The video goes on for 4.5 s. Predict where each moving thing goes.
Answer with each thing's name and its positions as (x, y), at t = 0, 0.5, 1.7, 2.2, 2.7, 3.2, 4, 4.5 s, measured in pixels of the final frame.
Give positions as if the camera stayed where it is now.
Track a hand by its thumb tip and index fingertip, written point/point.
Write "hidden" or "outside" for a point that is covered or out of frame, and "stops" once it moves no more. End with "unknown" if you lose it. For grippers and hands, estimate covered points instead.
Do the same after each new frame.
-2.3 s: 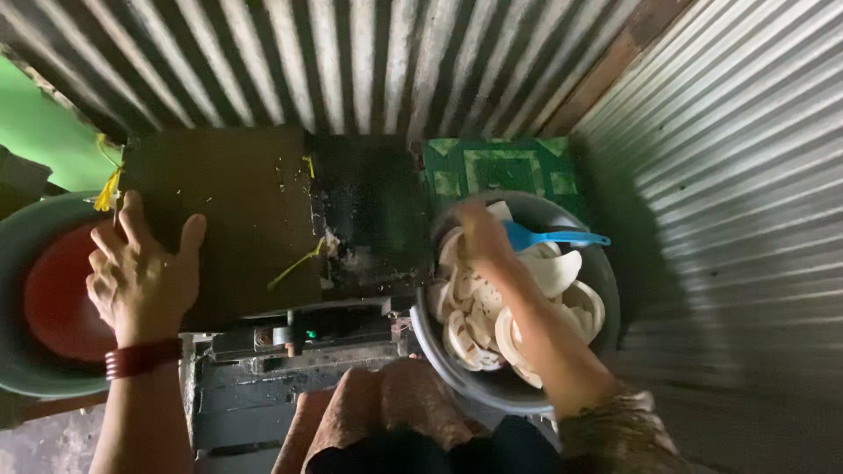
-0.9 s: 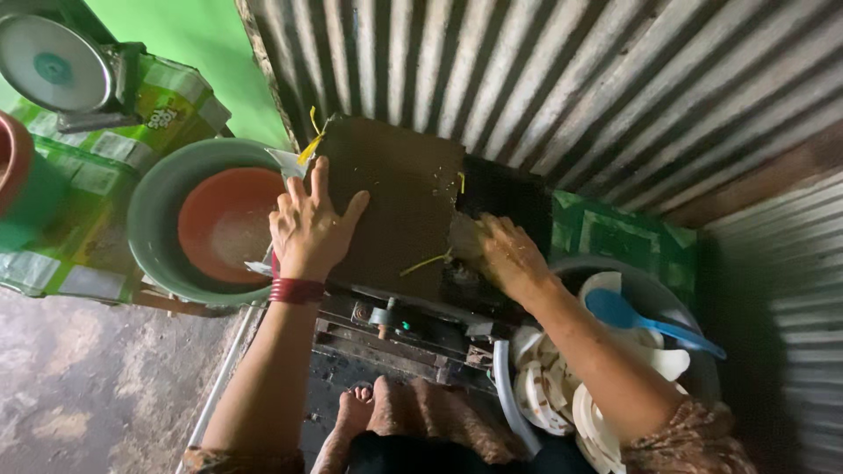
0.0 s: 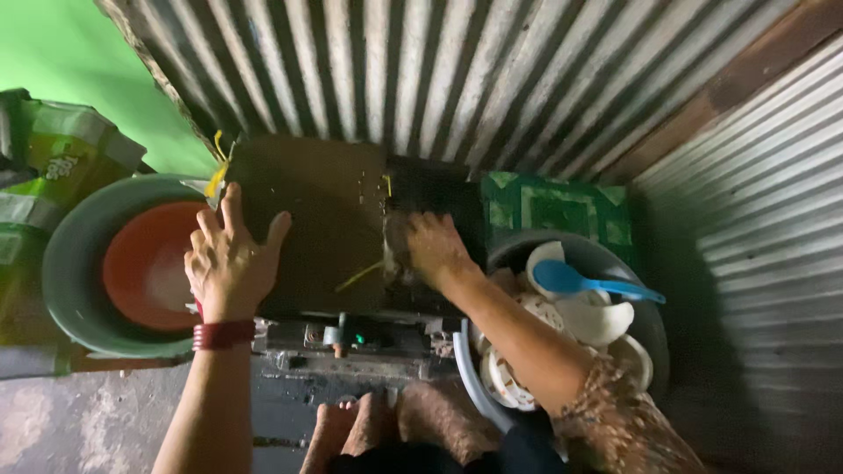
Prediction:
right hand: (419, 255)/(413, 235) (412, 257)/(404, 229) (421, 250)/(414, 233) (421, 253)/(416, 241) (416, 260)/(411, 235) (428, 254)/(421, 242) (415, 265)/(414, 250) (401, 255)/(405, 248)

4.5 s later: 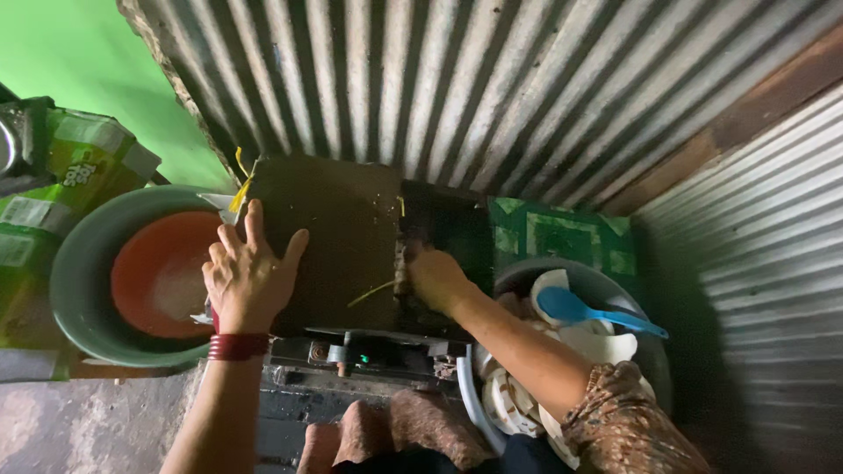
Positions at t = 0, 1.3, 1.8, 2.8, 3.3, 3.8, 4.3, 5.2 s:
right hand: (408, 273)/(412, 267) (423, 273)/(425, 273) (416, 275)/(421, 272) (423, 264)/(427, 259) (421, 269)/(422, 268) (420, 263)/(421, 254) (489, 255)/(492, 247) (503, 322)/(500, 296)

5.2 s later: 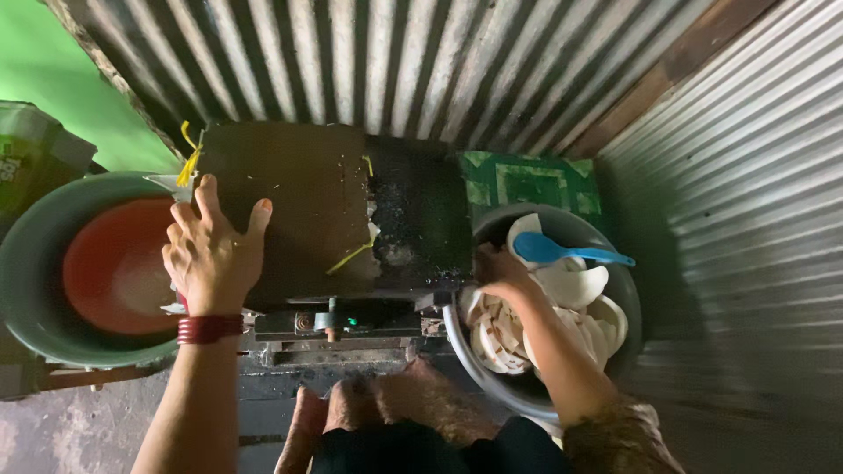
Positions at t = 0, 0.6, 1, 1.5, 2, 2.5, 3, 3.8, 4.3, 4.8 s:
peeled coconut piece: hidden (503, 215) (409, 208) (405, 213) (396, 218) (392, 218) (388, 216) (386, 218) stops
left hand: (269, 209)/(204, 180) (275, 209)/(211, 179) (273, 206)/(206, 179) (277, 208)/(212, 181) (275, 212)/(213, 185) (275, 213)/(211, 185) (275, 214)/(212, 188) (274, 213)/(208, 186) (273, 216)/(209, 184) (269, 222)/(221, 183)
right hand: (481, 283)/(476, 258) (542, 228)/(531, 196) (411, 216)/(402, 184) (411, 230)/(392, 187) (414, 231)/(401, 205) (412, 229)/(399, 209) (404, 233)/(394, 206) (402, 223)/(400, 214) (408, 228)/(404, 222) (407, 229)/(402, 223)

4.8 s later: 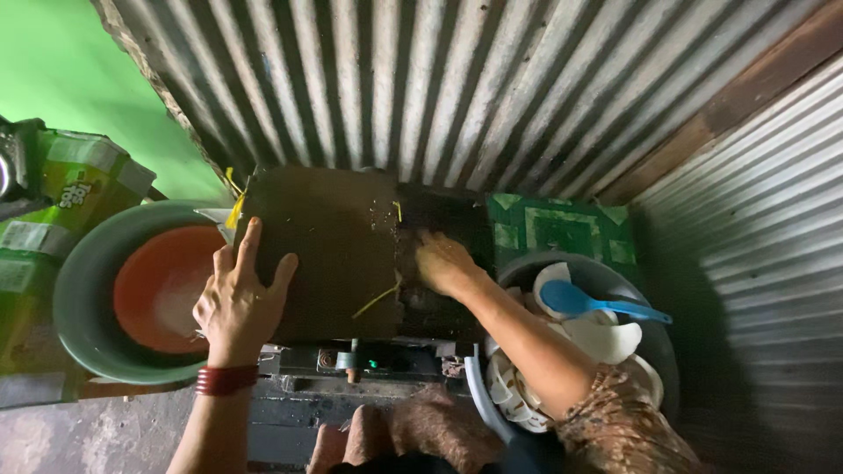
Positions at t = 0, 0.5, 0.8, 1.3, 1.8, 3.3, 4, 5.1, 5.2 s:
peeled coconut piece: (410, 257) (410, 265) (409, 273) (415, 277) (411, 271) (411, 281) (412, 279) hidden hidden
right hand: (428, 264)/(423, 256) (423, 277)/(424, 277) (416, 280)/(418, 281) (442, 274)/(433, 265) (435, 273)/(427, 265) (418, 285)/(419, 283) (422, 287)/(420, 281) (520, 339)/(514, 318) (522, 342)/(517, 309)

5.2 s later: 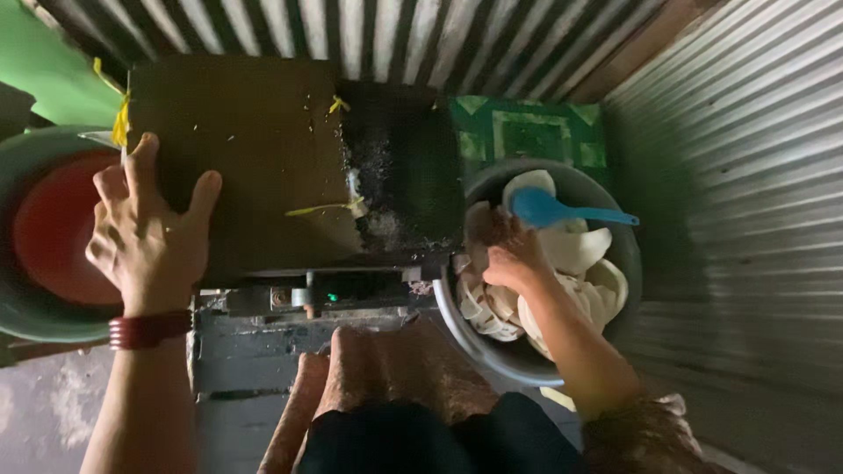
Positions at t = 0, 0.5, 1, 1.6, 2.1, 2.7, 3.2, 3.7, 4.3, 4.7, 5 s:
peeled coconut piece: (483, 230) (492, 237) (529, 206) (384, 198) (379, 194) (378, 198) (385, 198) (379, 189) (375, 187) stops
left hand: (217, 185)/(149, 148) (222, 186)/(150, 146) (221, 186)/(147, 150) (222, 177)/(147, 133) (222, 178)/(151, 136) (224, 177)/(155, 137) (219, 184)/(145, 147) (225, 183)/(156, 142) (235, 189)/(167, 144) stops
right hand: (492, 265)/(487, 232) (491, 270)/(486, 236) (511, 230)/(536, 179) (406, 220)/(371, 173) (405, 204)/(392, 186) (408, 207)/(397, 194) (386, 198)/(380, 173) (400, 205)/(387, 180) (398, 189)/(397, 183) (401, 194)/(398, 189) (394, 196)/(392, 189)

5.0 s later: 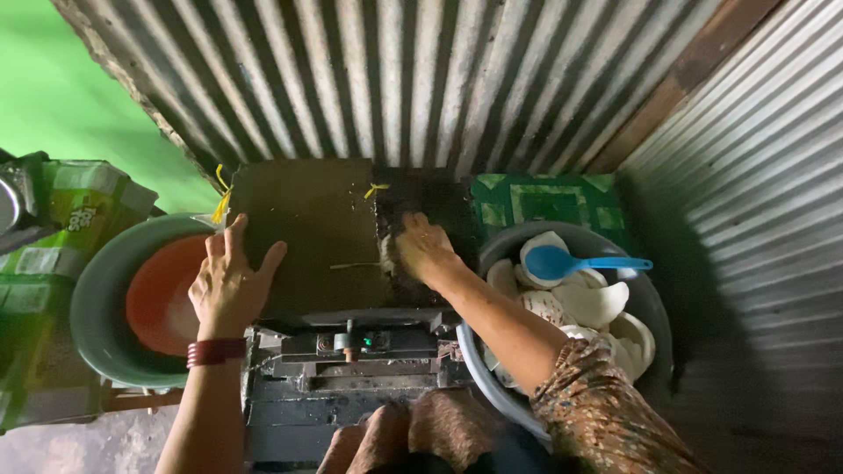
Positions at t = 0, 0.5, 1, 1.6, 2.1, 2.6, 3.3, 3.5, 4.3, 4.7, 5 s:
peeled coconut piece: (394, 248) (394, 253) (393, 257) (392, 258) (390, 265) (394, 266) stops
right hand: (414, 254)/(412, 248) (414, 257)/(409, 244) (404, 258)/(400, 244) (408, 261)/(401, 243) (402, 268)/(396, 256) (396, 269)/(393, 264) (421, 249)/(419, 248) (419, 251)/(419, 252) (414, 259)/(415, 257) (405, 269)/(405, 267) (405, 268)/(405, 267)

